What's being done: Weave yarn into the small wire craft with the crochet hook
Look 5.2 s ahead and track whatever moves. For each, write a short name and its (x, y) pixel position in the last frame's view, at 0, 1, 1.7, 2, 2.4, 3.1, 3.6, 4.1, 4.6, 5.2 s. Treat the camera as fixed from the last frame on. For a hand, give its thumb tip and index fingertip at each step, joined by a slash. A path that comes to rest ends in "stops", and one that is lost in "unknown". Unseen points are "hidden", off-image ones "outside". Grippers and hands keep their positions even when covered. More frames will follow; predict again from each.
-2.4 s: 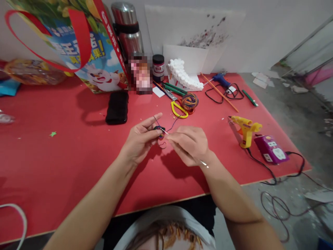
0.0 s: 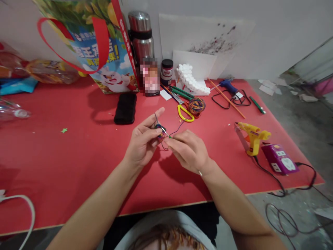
green-handled crochet hook: (174, 141) (189, 143) (191, 144) (186, 150) (189, 151) (199, 142) (196, 140) (195, 140) (196, 139) (190, 144)
small yarn-wrapped wire craft: (160, 131) (159, 134) (161, 134) (159, 131) (161, 134) (164, 136) (165, 134) (166, 135) (167, 133) (167, 136)
left hand: (165, 131)/(165, 110) (166, 133)/(164, 108) (166, 133)/(164, 108) (166, 130)/(162, 105) (167, 133)/(164, 108) (170, 134)/(168, 107) (170, 133)/(163, 103) (171, 133)/(163, 105) (174, 131)/(168, 111) (175, 137)/(168, 108)
right hand: (172, 147)/(164, 143) (181, 140)/(171, 134) (182, 139)/(172, 135) (175, 144)/(166, 137) (178, 143)/(170, 140) (186, 134)/(180, 135) (187, 131)/(180, 132) (187, 131)/(180, 130) (188, 131)/(182, 130) (184, 136)/(178, 130)

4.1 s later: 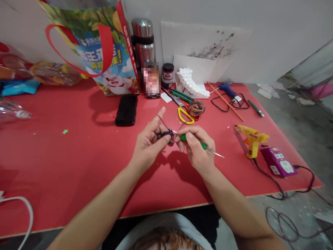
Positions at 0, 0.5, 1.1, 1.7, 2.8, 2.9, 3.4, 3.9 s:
green-handled crochet hook: (195, 142) (197, 141) (190, 146) (192, 148) (206, 141) (207, 141) (202, 149) (177, 153)
small yarn-wrapped wire craft: (167, 137) (168, 135) (168, 138) (174, 139) (174, 154) (174, 153) (170, 144) (168, 135)
left hand: (172, 135)/(164, 108) (175, 134)/(170, 113) (176, 139)/(170, 110) (180, 140)/(174, 112) (174, 158)/(189, 133) (174, 159)/(189, 134) (176, 146)/(178, 121) (172, 136)/(170, 116)
right hand: (188, 133)/(181, 133) (189, 133)/(183, 132) (185, 138)/(179, 133) (184, 139)/(178, 134) (198, 131)/(191, 142) (197, 132)/(191, 142) (188, 140)/(180, 145) (168, 150)/(170, 142)

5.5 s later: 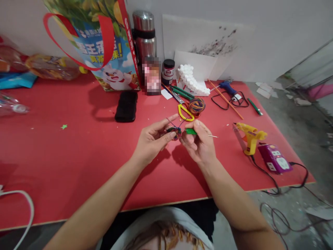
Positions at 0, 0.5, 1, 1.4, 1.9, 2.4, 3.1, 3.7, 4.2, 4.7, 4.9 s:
green-handled crochet hook: (192, 132) (189, 131) (186, 134) (187, 132) (190, 136) (189, 132) (184, 141) (186, 143) (187, 143) (184, 141) (185, 141)
small yarn-wrapped wire craft: (174, 132) (174, 132) (170, 136) (172, 137) (173, 138) (170, 130) (170, 135) (170, 136) (169, 135) stops
left hand: (180, 135)/(178, 115) (176, 133)/(177, 130) (170, 138)/(176, 121) (173, 140)/(174, 119) (178, 137)/(174, 112) (176, 132)/(162, 102) (176, 133)/(157, 103) (179, 136)/(159, 103) (179, 137)/(159, 100) (176, 135)/(160, 101) (173, 135)/(160, 100)
right hand: (194, 120)/(187, 127) (190, 120)/(184, 127) (185, 121)/(181, 130) (184, 122)/(181, 129) (190, 124)/(184, 132) (187, 126)/(182, 128) (177, 136)/(171, 131) (177, 137)/(171, 133) (176, 138)/(170, 135) (177, 141)/(175, 132) (179, 142)/(176, 132)

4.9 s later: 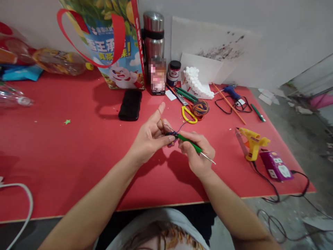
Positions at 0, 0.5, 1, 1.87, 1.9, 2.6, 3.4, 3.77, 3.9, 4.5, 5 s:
green-handled crochet hook: (190, 143) (198, 146) (206, 147) (203, 150) (201, 149) (194, 141) (195, 141) (196, 141) (198, 141) (204, 142) (207, 144)
small yarn-wrapped wire craft: (172, 137) (170, 138) (169, 143) (177, 161) (179, 158) (177, 137) (177, 137) (177, 138) (175, 138) (173, 139) (173, 143)
left hand: (178, 137)/(167, 100) (175, 140)/(170, 102) (175, 147)/(177, 108) (183, 165)/(195, 125) (184, 162)/(193, 121) (184, 138)/(170, 105) (184, 138)/(167, 106) (184, 140)/(173, 107) (182, 140)/(171, 104) (180, 142)/(175, 105) (179, 146)/(179, 107)
right hand: (184, 143)/(181, 133) (188, 144)/(183, 136) (194, 148)/(189, 141) (202, 149)/(193, 149) (201, 148)/(192, 148) (189, 139)/(186, 132) (191, 140)/(186, 133) (193, 138)/(188, 134) (195, 138)/(191, 134) (201, 140)/(195, 137) (203, 143)/(199, 138)

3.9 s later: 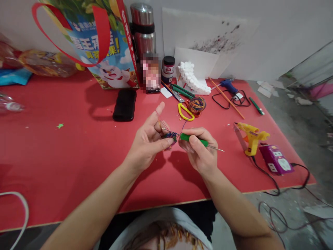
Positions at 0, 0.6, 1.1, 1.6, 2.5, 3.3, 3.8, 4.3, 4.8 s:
green-handled crochet hook: (194, 140) (199, 140) (202, 142) (204, 146) (193, 144) (190, 140) (189, 139) (204, 144) (206, 143)
small yarn-wrapped wire craft: (170, 138) (167, 139) (167, 143) (166, 148) (175, 147) (174, 137) (176, 145) (174, 154) (172, 148)
left hand: (176, 139)/(164, 103) (173, 142)/(169, 103) (173, 146)/(172, 105) (173, 153)/(180, 110) (182, 151)/(177, 107) (184, 139)/(168, 107) (182, 150)/(183, 118) (180, 160)/(190, 128) (179, 153)/(184, 122)
right hand: (190, 137)/(186, 133) (196, 139)/(190, 135) (199, 142)/(194, 136) (199, 148)/(193, 142) (194, 141)/(188, 140) (183, 139)/(180, 131) (194, 133)/(186, 136) (200, 140)/(194, 143) (198, 139)/(193, 140)

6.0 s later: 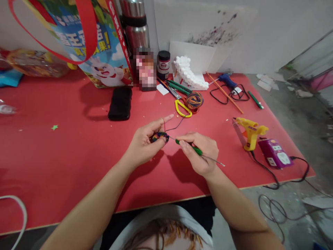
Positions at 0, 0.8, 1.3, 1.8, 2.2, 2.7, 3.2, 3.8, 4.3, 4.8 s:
green-handled crochet hook: (190, 146) (187, 146) (183, 131) (180, 132) (181, 133) (181, 131) (188, 132) (182, 137) (184, 138) (186, 139)
small yarn-wrapped wire craft: (161, 137) (176, 148) (169, 133) (168, 134) (168, 135) (168, 133) (168, 129) (164, 134) (161, 133) (157, 132)
left hand: (167, 138)/(173, 115) (179, 151)/(185, 130) (176, 140)/(177, 120) (172, 136)/(169, 129) (179, 138)/(173, 127) (175, 136)/(173, 122) (177, 132)/(169, 110) (169, 133)/(167, 113) (166, 131)/(164, 111) (162, 131)/(161, 110)
right hand: (182, 142)/(175, 142) (189, 137)/(183, 141) (187, 127)/(181, 128) (180, 128)/(176, 128) (184, 127)/(178, 128) (185, 126)/(179, 126) (186, 128)/(179, 127) (180, 136)/(175, 127) (181, 137)/(176, 129) (182, 137)/(176, 131)

